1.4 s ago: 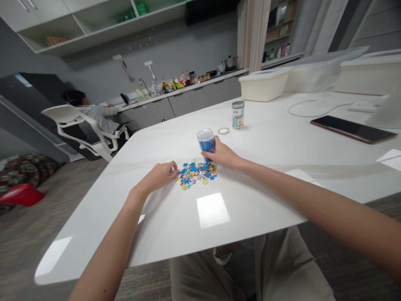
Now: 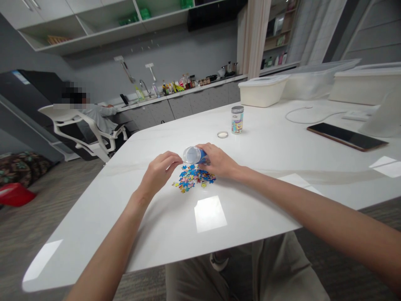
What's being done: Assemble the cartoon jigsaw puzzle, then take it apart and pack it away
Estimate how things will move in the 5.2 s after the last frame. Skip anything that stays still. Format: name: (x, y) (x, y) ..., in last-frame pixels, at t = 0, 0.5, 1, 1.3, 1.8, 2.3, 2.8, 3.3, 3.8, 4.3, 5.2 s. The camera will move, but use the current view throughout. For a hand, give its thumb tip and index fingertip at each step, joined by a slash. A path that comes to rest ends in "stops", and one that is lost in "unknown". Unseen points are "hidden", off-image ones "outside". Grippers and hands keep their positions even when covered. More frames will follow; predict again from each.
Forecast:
clear puzzle canister with blue label: (195, 156) (195, 158) (210, 145) (208, 147) (196, 154) (194, 162) (202, 147) (209, 145) (208, 147) (204, 146) (204, 146)
small yellowish jigsaw piece: hidden hidden hidden (177, 183) (177, 165) hidden hidden hidden hidden hidden hidden
left hand: (180, 163)/(182, 165) (182, 162)/(185, 161) (173, 187)/(173, 183) (174, 185)/(174, 183) (179, 166)/(178, 167) (184, 163)/(184, 166) (179, 161)/(182, 159) (191, 187)/(189, 170) (189, 185)/(188, 175) (177, 179)/(179, 174) (175, 175)/(178, 176)
right hand: (201, 165)/(194, 150) (199, 166)/(193, 152) (204, 149)/(211, 145) (202, 153)/(210, 148) (199, 165)/(196, 150) (198, 170)/(190, 156) (199, 154)/(204, 147) (202, 152)/(210, 145) (203, 152)/(209, 140) (199, 167)/(190, 166) (194, 177)/(186, 175)

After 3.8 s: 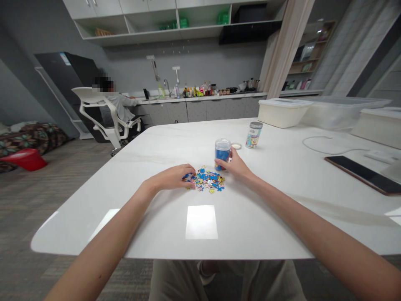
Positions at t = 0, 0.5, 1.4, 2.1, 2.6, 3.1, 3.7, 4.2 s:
clear puzzle canister with blue label: (222, 155) (222, 153) (222, 153) (222, 154) (208, 160) (206, 163) (210, 160) (210, 160)
small colorful jigsaw piece: hidden hidden hidden (186, 173) (190, 157) hidden hidden hidden
left hand: (197, 187)/(198, 177) (186, 179)/(188, 174) (185, 174)/(187, 176) (185, 174)/(188, 175) (189, 158)/(190, 161) (196, 165)/(202, 164) (181, 177)/(179, 175) (177, 179)/(180, 177)
right hand: (217, 158)/(224, 148) (211, 173)/(203, 169) (204, 180)/(197, 177) (216, 159)/(224, 148) (213, 169)/(209, 155) (210, 172)/(206, 157) (212, 169)/(211, 154) (212, 169)/(210, 154)

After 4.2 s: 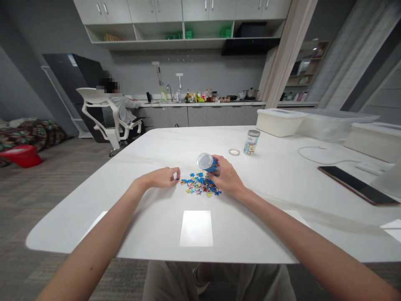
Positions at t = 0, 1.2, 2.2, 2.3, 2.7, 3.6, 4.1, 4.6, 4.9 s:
clear puzzle canister with blue label: (209, 164) (206, 165) (221, 158) (222, 158) (227, 156) stops
small pale jigsaw piece: (179, 180) (188, 164) hidden hidden hidden hidden hidden hidden hidden
left hand: (176, 182)/(179, 179) (184, 165)/(184, 165) (184, 176)/(186, 173) (180, 180)/(184, 177) (181, 183)/(185, 181) (192, 181)/(189, 185) (195, 176)/(191, 180) (198, 172)/(195, 177) (199, 174)/(196, 177)
right hand: (210, 173)/(209, 158) (209, 175)/(207, 161) (214, 164)/(220, 154) (214, 163)/(222, 151) (213, 169)/(209, 164) (200, 189)/(194, 186) (201, 186)/(193, 186) (202, 178)/(199, 177) (204, 170)/(202, 168)

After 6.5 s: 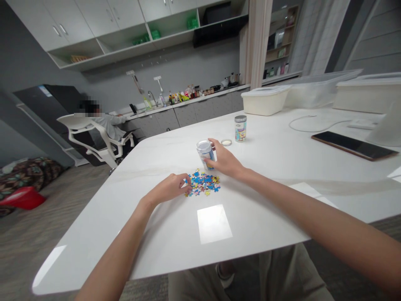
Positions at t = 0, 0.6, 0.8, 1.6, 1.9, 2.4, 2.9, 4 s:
clear puzzle canister with blue label: (206, 155) (197, 163) (195, 165) (207, 155) (206, 156) (199, 159) (192, 166) (201, 161)
left hand: (189, 187)/(189, 187) (189, 171)/(187, 171) (190, 168)/(189, 171) (188, 186)/(184, 187) (188, 195)/(185, 192) (181, 170)/(182, 171) (185, 172)/(189, 170) (185, 198)/(186, 196)
right hand: (206, 160)/(205, 141) (203, 169)/(193, 158) (201, 172)/(191, 160) (203, 157)/(209, 141) (203, 161)/(206, 144) (201, 167)/(199, 150) (199, 173)/(193, 158) (202, 160)/(209, 146)

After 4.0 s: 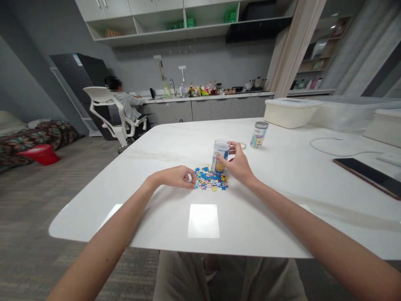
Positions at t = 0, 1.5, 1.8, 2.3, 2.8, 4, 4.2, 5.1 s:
clear puzzle canister with blue label: (221, 156) (225, 155) (219, 156) (211, 164) (225, 152) (224, 150) (224, 150) (222, 153)
left hand: (193, 187)/(193, 186) (197, 179)/(197, 177) (202, 171)/(197, 171) (203, 162)/(206, 161) (195, 170)/(196, 172) (202, 168)/(198, 168) (206, 170)/(202, 169) (201, 176)/(202, 169)
right hand: (217, 156)/(226, 144) (221, 155)/(231, 143) (217, 161)/(221, 145) (211, 171)/(208, 155) (221, 152)/(231, 140) (209, 170)/(204, 167) (208, 169)/(207, 172) (225, 150)/(225, 136)

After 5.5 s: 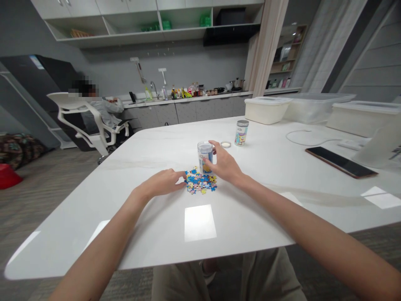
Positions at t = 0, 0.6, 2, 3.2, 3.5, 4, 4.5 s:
clear puzzle canister with blue label: (206, 157) (200, 156) (209, 154) (196, 166) (200, 159) (209, 151) (208, 155)
left hand: (186, 182)/(186, 179) (185, 170)/(185, 170) (185, 186)/(185, 181) (184, 167)/(189, 165) (183, 162)/(184, 158) (193, 190)/(191, 185) (191, 194)/(190, 186)
right hand: (206, 159)/(207, 142) (202, 164)/(201, 144) (207, 155)/(213, 145) (199, 174)/(192, 159) (199, 166)/(201, 150) (205, 152)/(213, 142) (203, 156)/(211, 146)

